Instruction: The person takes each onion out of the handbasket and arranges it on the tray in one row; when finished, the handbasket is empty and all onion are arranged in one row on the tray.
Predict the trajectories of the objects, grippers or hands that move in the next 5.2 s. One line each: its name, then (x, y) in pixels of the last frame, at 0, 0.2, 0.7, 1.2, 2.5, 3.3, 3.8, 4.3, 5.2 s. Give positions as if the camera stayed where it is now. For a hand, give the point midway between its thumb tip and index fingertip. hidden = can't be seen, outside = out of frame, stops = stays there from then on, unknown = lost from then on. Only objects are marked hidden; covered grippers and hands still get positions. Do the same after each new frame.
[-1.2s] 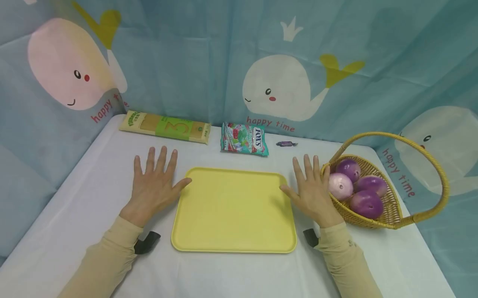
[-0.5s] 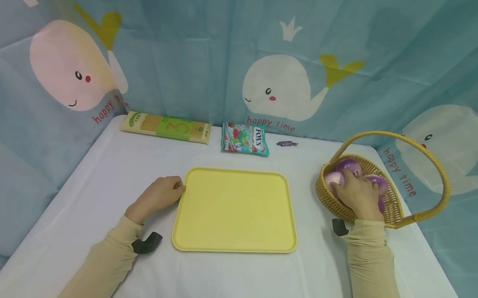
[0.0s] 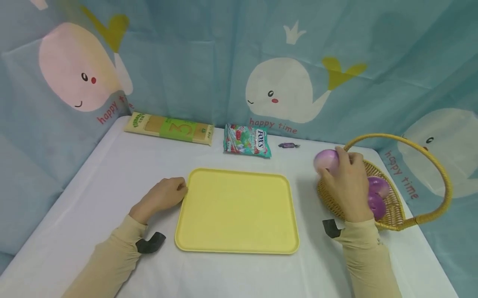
pale purple onion: (326, 163) (279, 164) (228, 176) (204, 176) (199, 175) stops
dark purple onion: (376, 206) (376, 206) (376, 206) (376, 206) (376, 206) (376, 206) (365, 206) (363, 204) (319, 172)
right hand: (324, 159) (276, 161) (222, 172) (197, 171) (239, 158) (357, 166) (371, 197) (363, 200) (320, 166)

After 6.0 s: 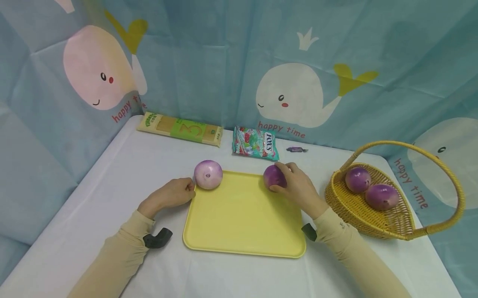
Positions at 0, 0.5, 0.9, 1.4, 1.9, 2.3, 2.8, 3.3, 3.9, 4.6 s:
dark purple onion: (276, 177) (264, 179) (261, 179) (253, 177) (242, 177) (237, 177) stops
right hand: (269, 176) (257, 179) (258, 180) (249, 178) (239, 177) (234, 177) (232, 176) (233, 177) (232, 176) (251, 173)

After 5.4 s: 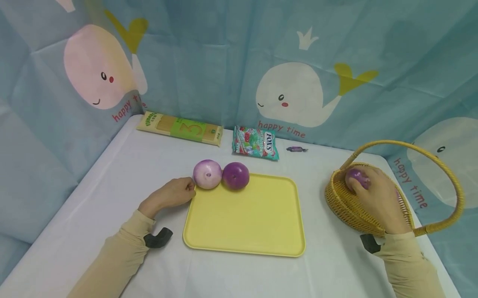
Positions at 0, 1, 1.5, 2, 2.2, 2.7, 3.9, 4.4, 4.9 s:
purple onion with a pale patch: hidden (378, 196) (377, 195) (369, 180) (350, 176) (287, 177) (262, 178) stops
right hand: (350, 175) (376, 196) (378, 193) (370, 179) (350, 174) (286, 177) (258, 177) (258, 177) (265, 176)

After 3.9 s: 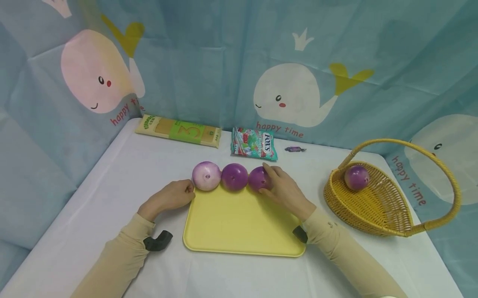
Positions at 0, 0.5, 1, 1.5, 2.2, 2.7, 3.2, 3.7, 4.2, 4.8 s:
purple onion with small marks: (357, 178) (357, 178) (357, 178) (357, 178) (356, 178) (356, 179) (354, 185) (358, 175) (333, 166) hidden
right hand: (257, 178) (256, 178) (264, 176) (324, 163) (358, 166) (351, 175) (355, 181) (356, 172) (331, 163) unknown

